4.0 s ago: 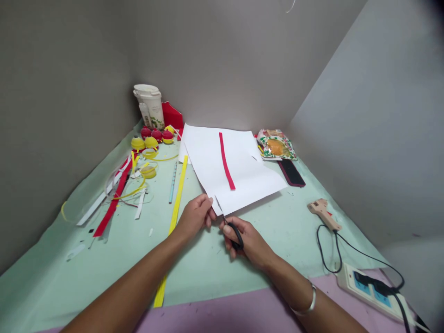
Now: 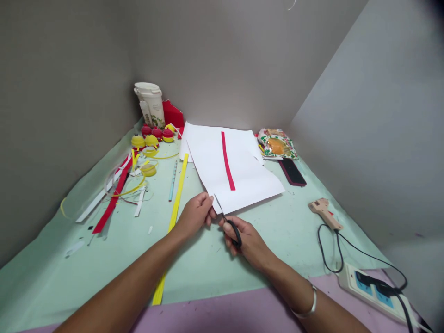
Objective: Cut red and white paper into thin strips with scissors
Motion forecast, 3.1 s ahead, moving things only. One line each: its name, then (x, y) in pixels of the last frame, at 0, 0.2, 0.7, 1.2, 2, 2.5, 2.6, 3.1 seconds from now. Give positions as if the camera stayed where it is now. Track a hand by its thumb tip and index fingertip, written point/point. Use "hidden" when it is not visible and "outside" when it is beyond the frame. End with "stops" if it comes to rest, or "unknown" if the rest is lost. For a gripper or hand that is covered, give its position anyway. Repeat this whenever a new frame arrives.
right hand: (223, 223)/(219, 227) (223, 223)/(218, 228) (222, 224)/(219, 228) (223, 224)/(219, 228) (223, 223)/(219, 227) (221, 226)/(228, 226) (221, 226)/(229, 226) (220, 229)/(226, 223)

